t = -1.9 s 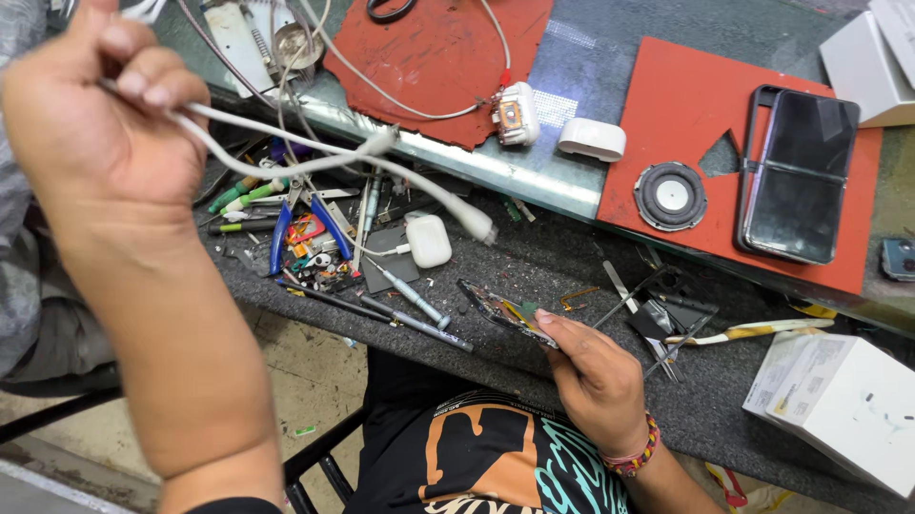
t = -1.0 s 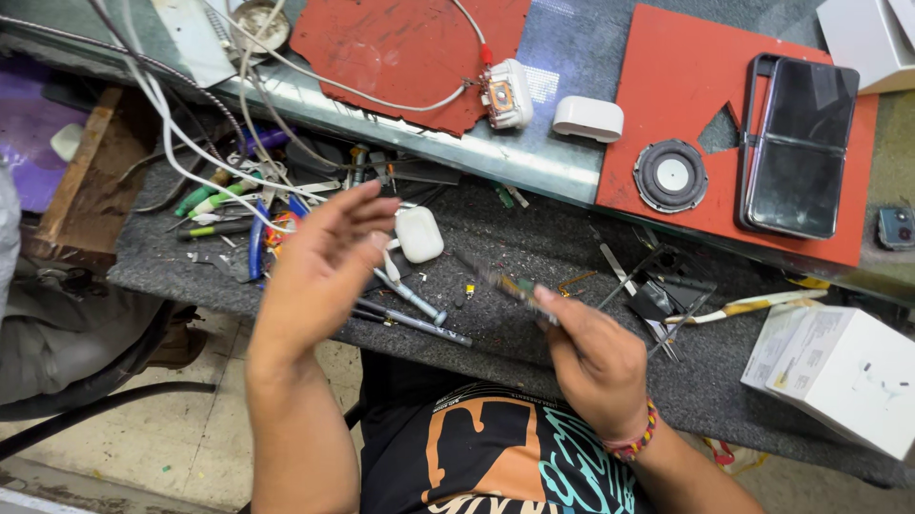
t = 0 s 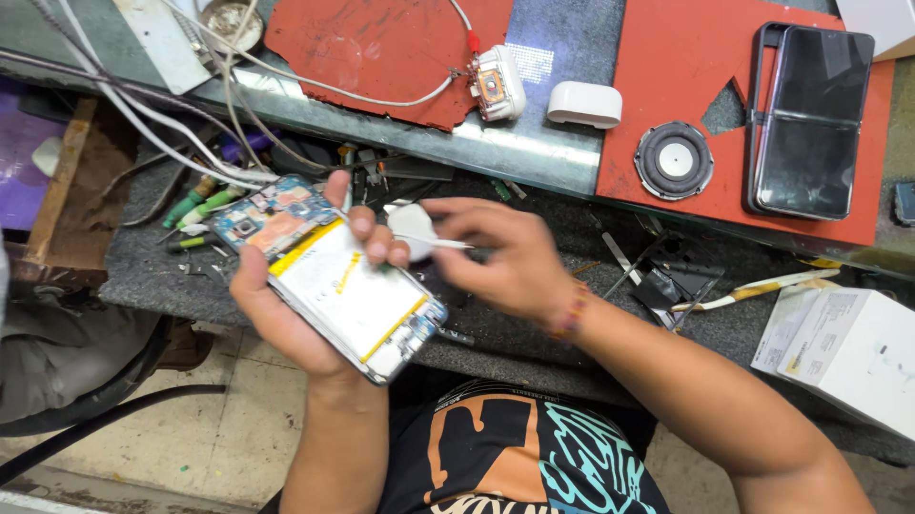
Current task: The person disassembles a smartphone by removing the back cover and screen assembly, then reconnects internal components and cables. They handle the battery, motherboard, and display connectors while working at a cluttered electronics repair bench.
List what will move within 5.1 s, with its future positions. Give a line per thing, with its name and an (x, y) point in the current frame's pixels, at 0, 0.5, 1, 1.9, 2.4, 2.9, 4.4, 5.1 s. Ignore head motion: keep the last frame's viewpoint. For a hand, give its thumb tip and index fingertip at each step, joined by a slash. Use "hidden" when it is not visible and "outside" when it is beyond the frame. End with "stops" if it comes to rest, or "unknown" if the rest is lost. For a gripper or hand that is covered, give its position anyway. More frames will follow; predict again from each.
opened smartphone with exposed battery: (329, 278) (384, 288) (359, 287) (395, 272) (466, 262) (446, 291) (347, 310) (291, 285)
white charging cable: (272, 180) (360, 135) (339, 159) (321, 176) (311, 167) (265, 167) (215, 212) (20, 269)
left hand: (247, 246)/(332, 184) (299, 266)/(397, 190) (271, 295)/(350, 196) (448, 292)/(369, 187) (470, 248)/(454, 200) (437, 275)/(424, 251) (234, 344)/(226, 308) (39, 386)/(46, 344)
right hand: (444, 259)/(443, 242) (537, 364)/(531, 354) (491, 366)/(477, 367) (485, 347)/(474, 317) (495, 328)/(489, 296) (500, 337)/(493, 300) (442, 341)/(438, 326) (430, 285)/(428, 273)

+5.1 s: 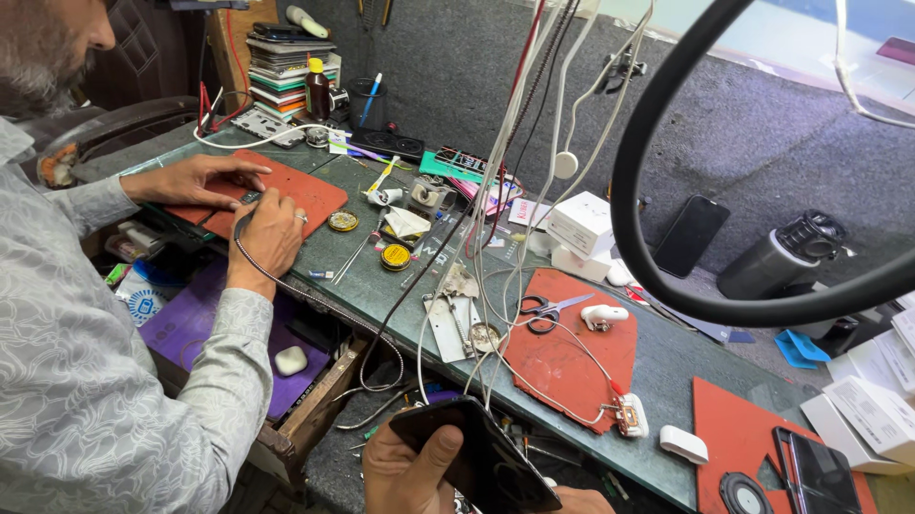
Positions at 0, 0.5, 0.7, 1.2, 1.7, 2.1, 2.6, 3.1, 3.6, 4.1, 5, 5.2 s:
opened smartphone with exposed battery: (479, 454) (505, 441) (544, 440) (624, 455) (634, 428) (625, 421) (604, 412) (599, 413) (572, 436) (575, 436) (577, 437) (586, 439)
white charging cable: (486, 364) (510, 348) (532, 340) (587, 340) (585, 350) (570, 352) (561, 331) (563, 329) (602, 361) (603, 352) (595, 342) (593, 344)
left hand: (456, 427)/(448, 410) (495, 407)/(488, 395) (546, 405)/(538, 393) (623, 413)/(616, 397) (638, 429)/(624, 406) (629, 415)/(616, 396) (593, 394)/(584, 379) (578, 391)/(575, 382) (552, 376)/(562, 370) (568, 378)/(572, 391) (557, 364)/(586, 416) (562, 367)/(592, 421)
right hand: outside/(534, 504) (544, 501)/(543, 497) (570, 513)/outside outside outside outside outside outside outside outside (582, 491)/(601, 415) (581, 492)/(605, 416)

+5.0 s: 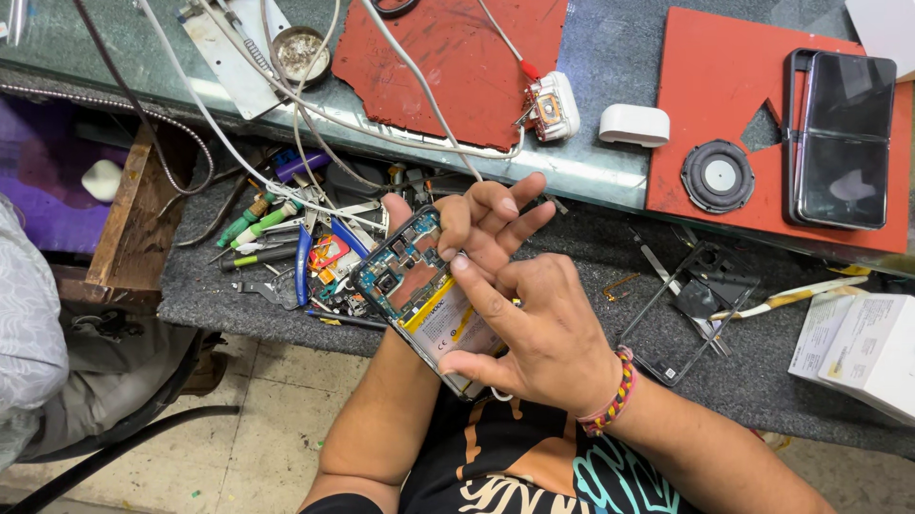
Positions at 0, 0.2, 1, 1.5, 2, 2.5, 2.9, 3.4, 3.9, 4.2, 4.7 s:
opened smartphone with exposed battery: (432, 303) (447, 300) (475, 283) (548, 255) (539, 238) (632, 239) (647, 242) (655, 237) (631, 237) (654, 257) (647, 259)
white charging cable: (446, 131) (447, 136) (395, 148) (400, 155) (371, 164) (388, 188) (398, 188) (395, 191) (385, 171) (394, 162) (393, 168)
black plastic phone mid-frame: (686, 314) (686, 314) (686, 314) (686, 314) (689, 309) (727, 302) stops
left hand: (389, 194)/(448, 261) (402, 193)/(461, 262) (410, 208)/(479, 240) (536, 236)/(523, 217) (534, 222)/(519, 208) (626, 233)/(609, 222) (649, 244)/(637, 228) (654, 228)/(642, 216) (633, 233)/(618, 221) (661, 271)/(662, 247) (658, 272)/(655, 249)
right hand: (447, 370)/(459, 266) (446, 371)/(467, 264) (479, 360)/(487, 267) (576, 272)/(558, 246) (660, 353)/(674, 320) (670, 351)/(681, 330) (685, 344)/(693, 330) stops

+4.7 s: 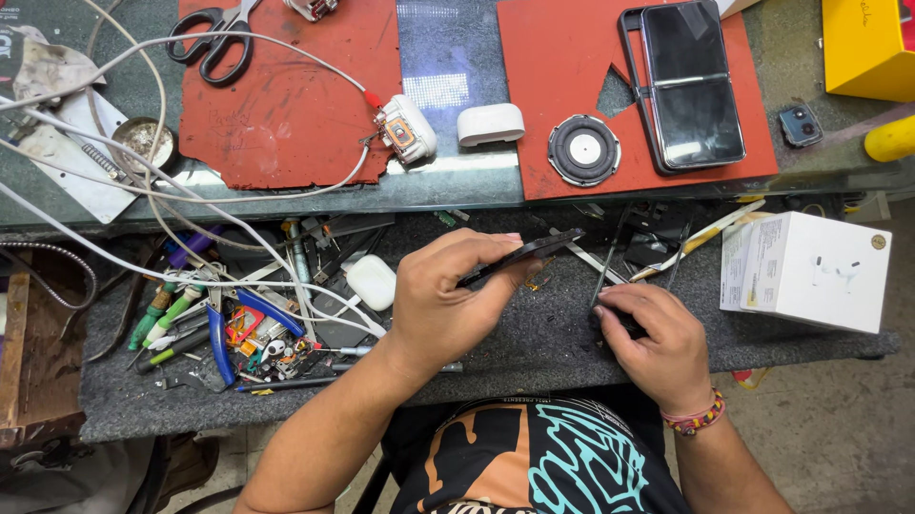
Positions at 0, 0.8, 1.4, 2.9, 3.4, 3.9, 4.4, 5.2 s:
opened smartphone with exposed battery: (515, 258) (536, 312) (535, 314) (541, 315) (539, 304) (523, 290) (451, 235) (478, 232)
white charging cable: (257, 236) (239, 249) (239, 249) (239, 249) (239, 249) (239, 249) (225, 244) (226, 245)
left hand: (530, 268)/(518, 249) (593, 347)/(602, 321) (458, 312)/(465, 280) (456, 334)/(488, 276) (502, 318)/(516, 259) (519, 340)/(562, 285) (429, 270)/(459, 219) (463, 286)/(482, 222)
right hand: (603, 311)/(607, 299) (623, 290)/(587, 271) (613, 288)/(581, 270) (572, 312)/(578, 276) (569, 302)/(578, 264) (581, 277)/(563, 245) (595, 300)/(593, 265) (574, 304)/(576, 285)

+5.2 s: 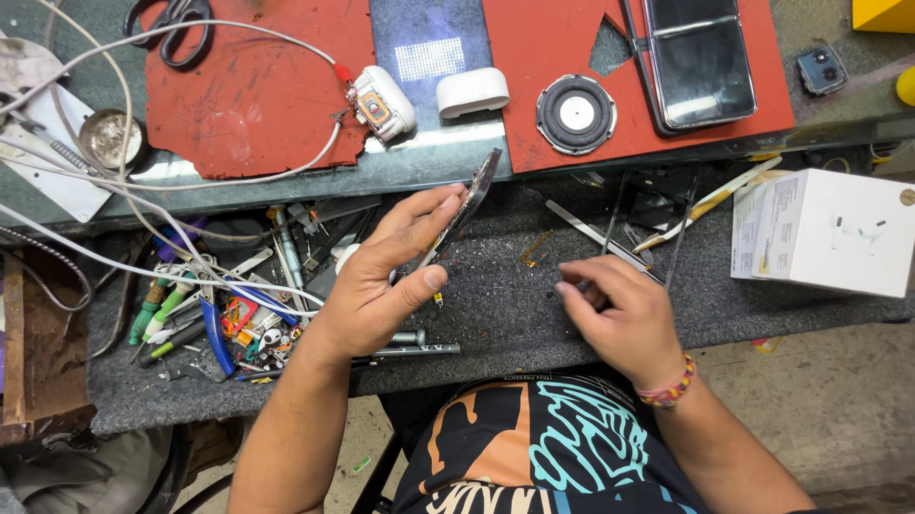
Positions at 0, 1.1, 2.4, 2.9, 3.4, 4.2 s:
opened smartphone with exposed battery: (455, 221) (448, 232) (466, 230) (477, 251) (503, 293) (500, 292)
white charging cable: (193, 250) (193, 259) (199, 244) (187, 261) (215, 267) (215, 267)
left hand: (441, 279)/(458, 210) (446, 284)/(460, 216) (453, 289)/(470, 223) (481, 310)/(498, 254) (505, 336)/(526, 289) (506, 284)/(506, 274)
right hand: (567, 287)/(569, 268) (472, 320)/(469, 297) (630, 265)/(637, 240) (550, 272)/(554, 259) (606, 264)/(612, 257) (524, 292)/(524, 276)

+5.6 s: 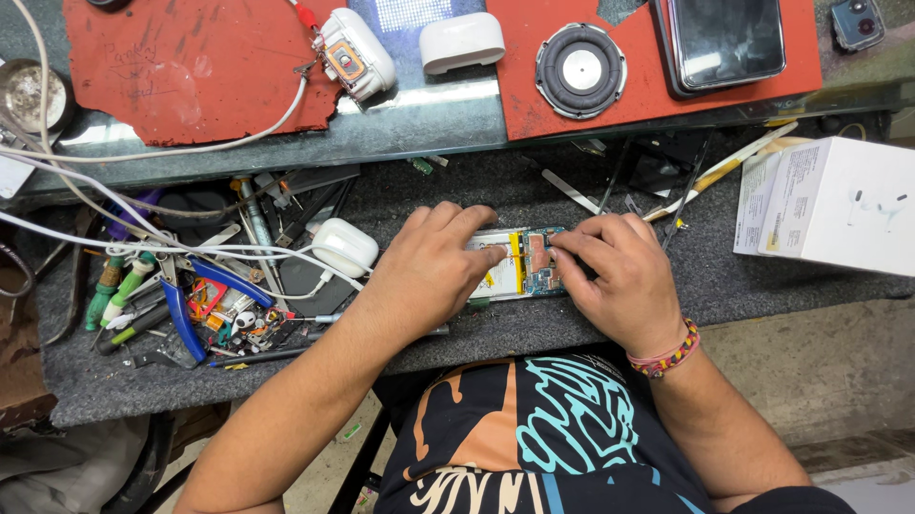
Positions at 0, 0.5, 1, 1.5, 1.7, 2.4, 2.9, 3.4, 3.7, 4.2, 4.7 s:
opened smartphone with exposed battery: (497, 266) (496, 266) (497, 266) (496, 267) (495, 267) (497, 268) (496, 268) (495, 266) (498, 268) (499, 267) (458, 183)
left hand: (487, 267)/(500, 250) (483, 271)/(510, 250) (488, 266)/(514, 247) (491, 267)/(514, 246) (488, 268)/(513, 246) (490, 269)/(517, 242) (492, 268)/(517, 244) (504, 271)/(524, 242) (512, 315)/(529, 234) (499, 314)/(510, 203) (425, 239)/(448, 169)
right hand: (558, 255)/(558, 239) (554, 258)/(554, 241) (547, 267)/(534, 246) (543, 270)/(528, 245) (543, 270)/(529, 246) (538, 269)/(529, 244) (537, 271)/(530, 246) (549, 251)/(549, 236) (565, 245)/(562, 228) (569, 238)/(567, 224) (659, 204)/(669, 183)

